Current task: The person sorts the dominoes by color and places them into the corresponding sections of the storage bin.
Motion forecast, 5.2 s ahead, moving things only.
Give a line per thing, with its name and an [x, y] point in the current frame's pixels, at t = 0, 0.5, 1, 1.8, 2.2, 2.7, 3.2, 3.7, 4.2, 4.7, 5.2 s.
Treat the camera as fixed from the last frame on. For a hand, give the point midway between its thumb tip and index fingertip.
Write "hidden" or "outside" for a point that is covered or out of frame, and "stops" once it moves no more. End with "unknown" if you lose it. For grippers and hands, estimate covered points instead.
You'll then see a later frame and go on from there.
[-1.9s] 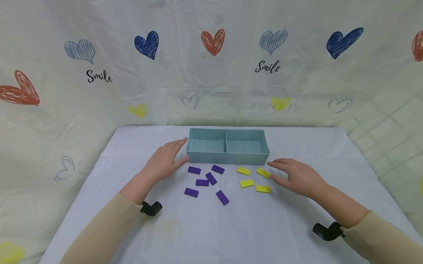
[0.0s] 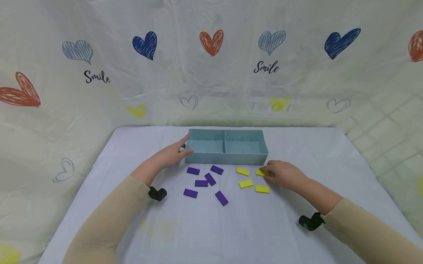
yellow domino: [261, 173] [266, 170] [266, 160] [250, 148] [239, 144] [224, 141] [210, 140] [201, 142] [201, 147] stops
right hand: [269, 177] [273, 174] [274, 164] [257, 150] [245, 147] [230, 144] [216, 142] [206, 143] [206, 147] stops

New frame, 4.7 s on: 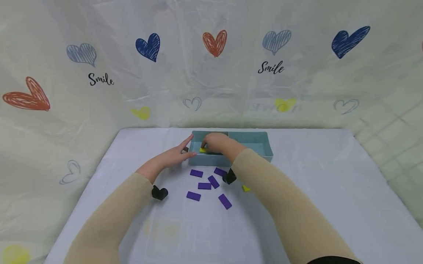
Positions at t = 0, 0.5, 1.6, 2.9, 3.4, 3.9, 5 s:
yellow domino: [266, 194] [266, 194] [266, 194] [266, 194] [266, 194] [266, 194] [266, 179]
right hand: [209, 150] [209, 149] [225, 151] [276, 188] [273, 195] [272, 197] [272, 182]

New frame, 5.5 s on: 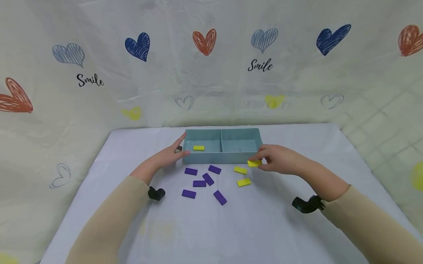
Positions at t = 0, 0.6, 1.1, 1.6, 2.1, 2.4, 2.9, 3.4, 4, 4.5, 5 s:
yellow domino: [254, 163] [239, 149] [222, 145] [210, 140] [206, 141] [206, 143] [209, 147] [206, 148] stops
right hand: [261, 166] [244, 151] [227, 147] [215, 142] [211, 142] [211, 143] [214, 145] [211, 147] [209, 145] [210, 144] [220, 150]

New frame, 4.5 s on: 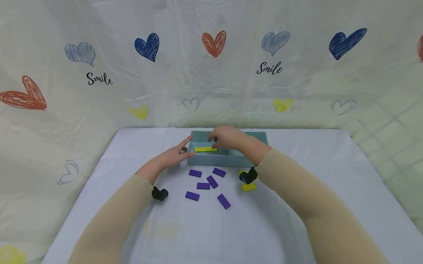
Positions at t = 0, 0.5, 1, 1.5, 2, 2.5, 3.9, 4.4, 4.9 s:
yellow domino: [249, 187] [249, 187] [249, 187] [249, 187] [249, 187] [247, 187] [246, 161] [229, 150] [212, 144]
right hand: [216, 146] [226, 153] [245, 169] [252, 176] [252, 186] [252, 190] [251, 163] [235, 153] [216, 146]

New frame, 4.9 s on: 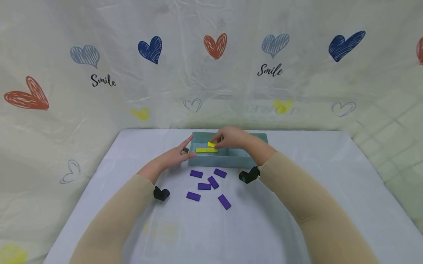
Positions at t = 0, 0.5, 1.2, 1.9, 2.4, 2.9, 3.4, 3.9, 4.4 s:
yellow domino: [213, 144] [204, 146] [197, 150] stops
right hand: [217, 147] [209, 147] [202, 150] [200, 149] [205, 146] [222, 154] [245, 163] [252, 174] [252, 179]

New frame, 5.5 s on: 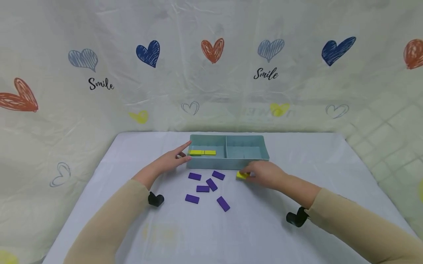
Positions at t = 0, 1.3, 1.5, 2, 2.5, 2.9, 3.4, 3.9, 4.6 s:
yellow domino: [242, 176] [222, 151] [215, 149] [206, 149] stops
right hand: [250, 179] [228, 154] [221, 152] [212, 151] [213, 150] [213, 152] [213, 150] [216, 152] [239, 171]

